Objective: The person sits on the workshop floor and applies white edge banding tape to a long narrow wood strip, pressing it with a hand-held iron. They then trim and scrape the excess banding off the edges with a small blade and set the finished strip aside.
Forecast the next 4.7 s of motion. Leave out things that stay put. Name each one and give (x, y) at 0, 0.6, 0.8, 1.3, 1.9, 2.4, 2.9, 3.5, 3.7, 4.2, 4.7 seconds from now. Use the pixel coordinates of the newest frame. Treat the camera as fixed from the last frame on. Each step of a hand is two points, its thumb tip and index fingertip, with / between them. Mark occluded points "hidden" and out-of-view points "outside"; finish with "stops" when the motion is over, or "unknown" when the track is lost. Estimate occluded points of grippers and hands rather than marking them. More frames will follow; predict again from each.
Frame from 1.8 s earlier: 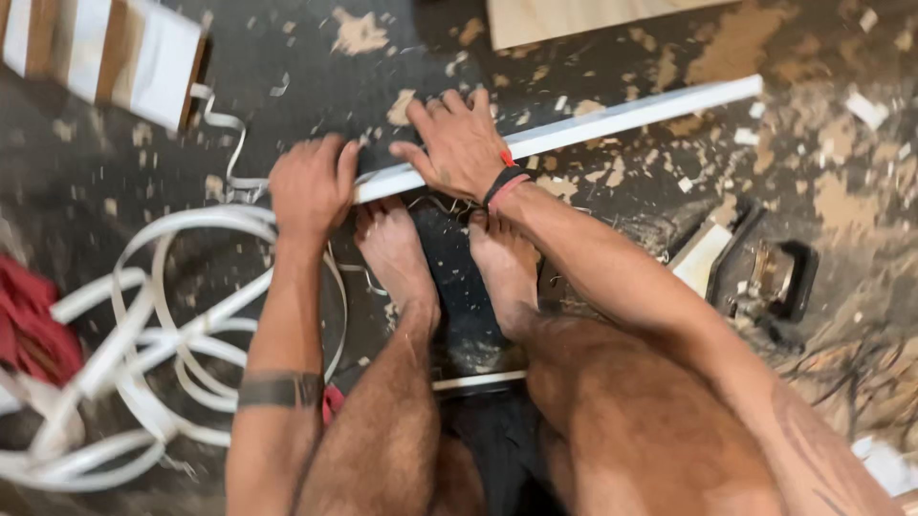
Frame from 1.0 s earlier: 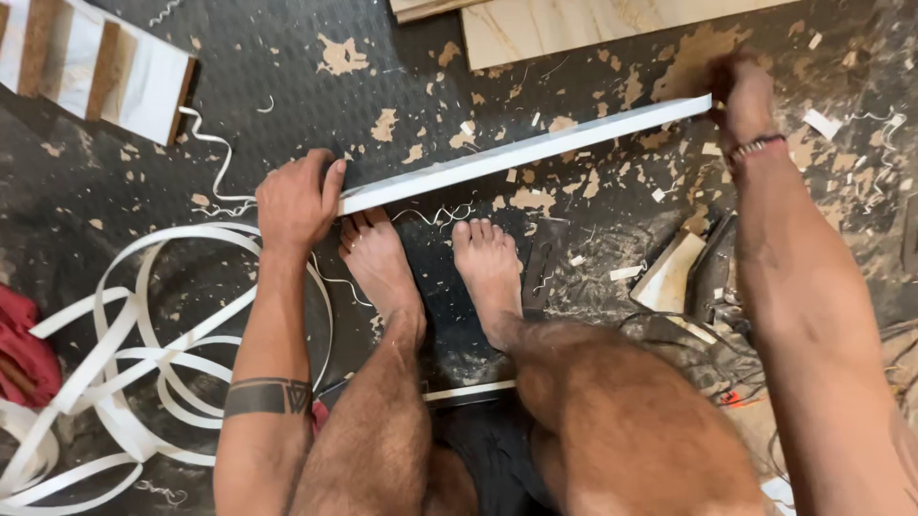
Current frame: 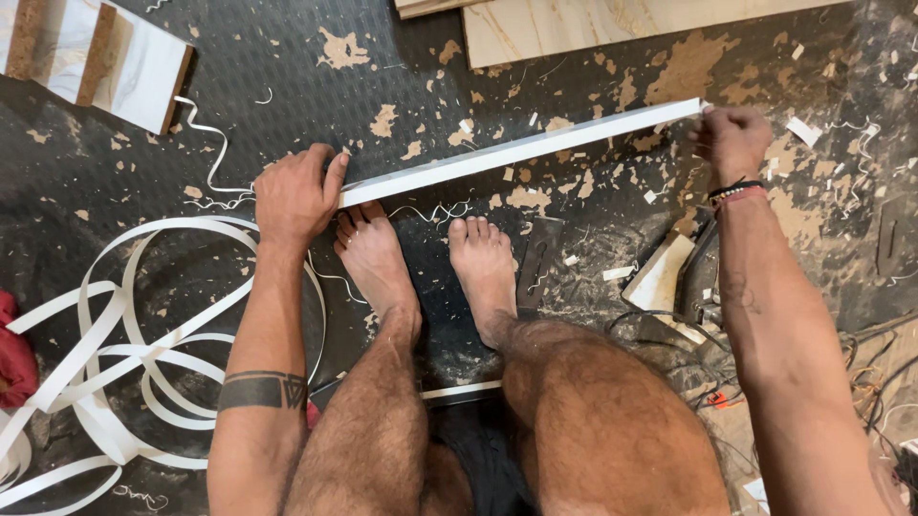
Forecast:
marble-patterned wood strip: (499, 155) (502, 174) (498, 176) (508, 193) (647, 125) (331, 162) (378, 235) (364, 245) (357, 245) (300, 229) (304, 246)
dark flat metal blade: (536, 264) (536, 264) (536, 264) (540, 239) (530, 238) (541, 238) (600, 168) (589, 210) (599, 208) (421, 129) (361, 131)
left hand: (346, 151)/(329, 155) (362, 205)/(342, 178) (366, 216)/(339, 181) (374, 239)/(343, 215) (430, 251)/(416, 194) (150, 210)/(132, 148) (197, 256)/(155, 247) (164, 267)/(110, 256) (155, 269)/(93, 256) (136, 241)/(34, 217) (151, 242)/(22, 203)
right hand: (710, 107)/(711, 103) (703, 136)/(717, 139) (591, 217)/(603, 218) (525, 254)/(558, 221) (522, 252)/(549, 220) (543, 231)/(549, 207) (597, 158)/(598, 139) (575, 198)/(570, 185) (572, 198)/(564, 188) (353, 177)/(327, 181) (277, 171)/(246, 161)

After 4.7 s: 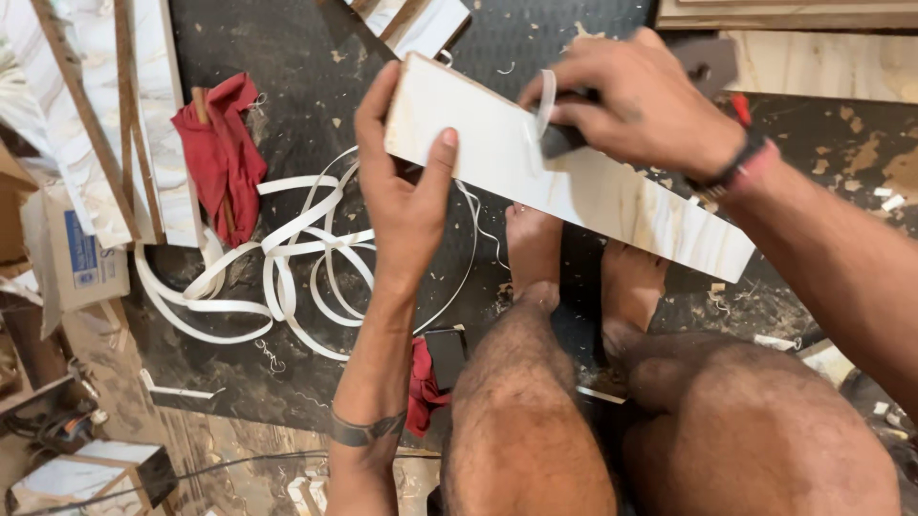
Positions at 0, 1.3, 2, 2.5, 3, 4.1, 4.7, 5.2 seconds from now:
marble-patterned wood strip: (552, 175) (583, 184) (435, 126) outside outside (121, 116) stops
marble-patterned wood strip: (832, 67) (832, 67) (832, 67) (832, 67) (832, 67) (832, 67) (837, 125) (700, 143)
dark flat metal blade: (645, 93) hidden (645, 176) (709, 270) (702, 278) hidden (721, 294) (721, 294)
white edge banding tape coil: (308, 255) (308, 255) (308, 255) (308, 255) (308, 255) (335, 269) (368, 261) (342, 275)
left hand: (451, 133)/(395, 77) (484, 133)/(430, 79) (523, 176)/(508, 153) outside (138, 143)/(138, 114) (504, 316)/(507, 287) (538, 269)/(534, 245) (560, 267)/(564, 241)

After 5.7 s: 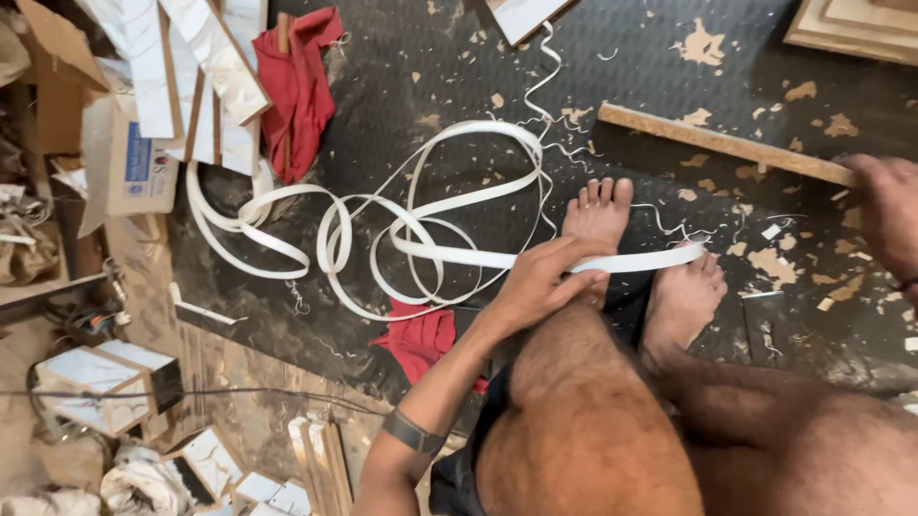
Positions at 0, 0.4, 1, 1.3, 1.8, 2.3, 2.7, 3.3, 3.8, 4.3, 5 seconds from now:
marble-patterned wood strip: (782, 159) (727, 187) (696, 171) (682, 175) (657, 175) (672, 173) (652, 177) (635, 171) (693, 169) (759, 173) (753, 183)
white edge banding tape coil: (387, 229) (397, 212) (425, 202) (384, 182) (368, 186) (362, 168) (339, 175) (332, 174) (379, 161) (447, 150) (449, 161)
left hand: (602, 278)/(609, 250) (631, 255)/(636, 226) (602, 210)/(608, 181) (484, 145)/(478, 127) (383, 103)/(370, 93) (630, 197)/(650, 171) (470, 155)/(468, 135) (445, 151)/(446, 123) (747, 212)/(773, 183) (788, 212)/(794, 204) (776, 212)/(784, 202)
right hand: (847, 171)/(839, 160) (723, 192)/(705, 166) (802, 236)/(808, 217) (851, 233)/(856, 216) (846, 230)/(847, 210) (847, 225)/(852, 213) (844, 218)/(846, 201) (840, 215)/(842, 201) (843, 221)/(848, 208) outside outside

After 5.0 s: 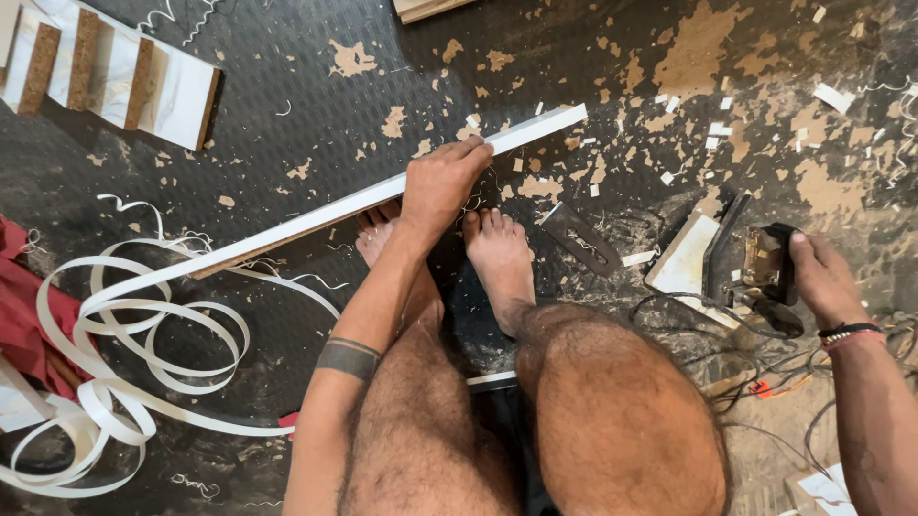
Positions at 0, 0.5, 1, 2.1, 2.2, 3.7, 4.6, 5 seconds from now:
marble-patterned wood strip: (387, 192) (381, 194) (376, 196) (384, 194) (382, 195) (366, 198) (449, 164) (460, 160)
old black-handled iron: (757, 261) (709, 220) (593, 121) (382, 194) (397, 184) (373, 193) (546, 120) (450, 157)
white edge banding tape coil: (132, 337) (119, 349) (118, 354) (109, 377) (117, 364) (112, 372) (160, 342) (188, 306)
left hand: (489, 159)/(489, 147) (487, 158)/(482, 153) (476, 165)/(484, 149) (341, 226)/(338, 216) (339, 227)/(336, 219) (292, 241)/(281, 223) (375, 208)/(376, 184) (369, 210)/(368, 187)
right hand: (792, 229)/(783, 238) (754, 174)/(725, 187) (622, 55)/(630, 81) (376, 150)/(389, 145) (401, 153)/(406, 144) (391, 160)/(399, 146) (563, 89)/(558, 84) (432, 163)/(442, 141)

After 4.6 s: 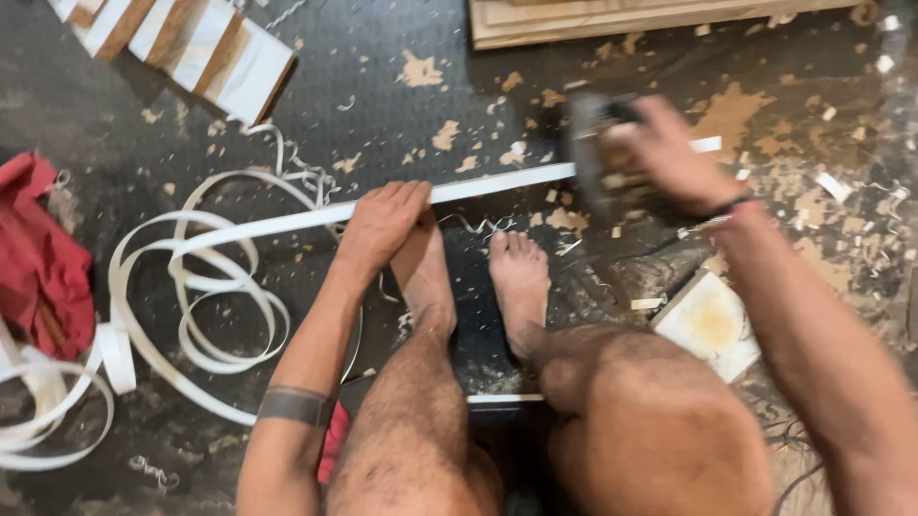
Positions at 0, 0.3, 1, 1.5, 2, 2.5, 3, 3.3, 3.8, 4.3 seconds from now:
marble-patterned wood strip: (495, 183) (504, 182) (537, 174) (499, 183) (472, 190) (487, 189) (577, 180) (592, 180) (591, 180) (583, 180)
old black-handled iron: (610, 155) (517, 172) (748, 139) (467, 194) (314, 220) (292, 222) (548, 180) (693, 166) (694, 165) (529, 192)
white edge banding tape coil: (186, 301) (226, 270) (188, 293) (159, 315) (142, 323) (137, 320) (224, 301) (230, 296) (224, 296) (217, 305)
left hand: (417, 212)/(423, 189) (411, 212)/(416, 190) (401, 210)/(405, 189) (392, 212)/(388, 196) (316, 222)/(303, 207) (331, 222)/(320, 212) (429, 210)/(421, 197) (437, 212)/(423, 203) (444, 215)/(435, 198) (426, 212)/(422, 198)
right hand: (615, 135)/(610, 130) (484, 178)/(493, 161) (764, 109)/(761, 111) (496, 156)/(500, 159) (357, 178)/(367, 174) (348, 188)/(360, 179) (589, 153)/(594, 143) (719, 140)/(723, 135) (729, 139)/(736, 138) (558, 169)/(560, 154)

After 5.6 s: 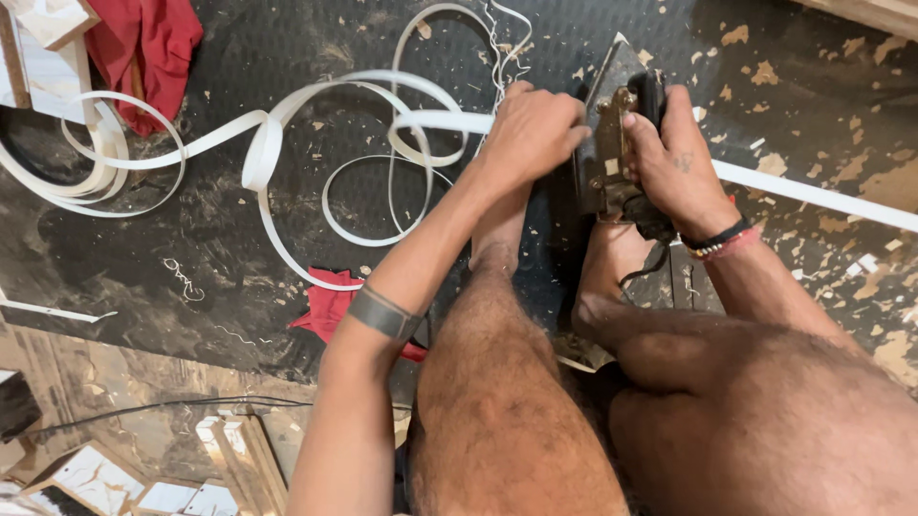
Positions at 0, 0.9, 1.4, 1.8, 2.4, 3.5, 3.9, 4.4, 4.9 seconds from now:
marble-patterned wood strip: (746, 176) (833, 195) (818, 194) (801, 188) (807, 180) (766, 183) (762, 185) (727, 182) (759, 190)
old black-handled iron: (620, 136) (743, 171) outside (831, 383) (832, 368) stops
white edge banding tape coil: (316, 151) (291, 137) stops
left hand: (579, 131)/(571, 133) (603, 149)/(625, 124) (610, 149)/(617, 128) (603, 147)/(614, 126) (600, 143)/(609, 121) (611, 110)/(610, 69) (584, 95)/(572, 93) (585, 99)/(568, 100) (594, 105)/(571, 108)
right hand: (626, 118)/(643, 112) (757, 160)/(769, 157) outside (849, 371)/(853, 372) (682, 163)/(691, 144) (602, 159)/(620, 136) (661, 139)/(679, 153) (894, 168)/(865, 192) (689, 127)/(685, 133)

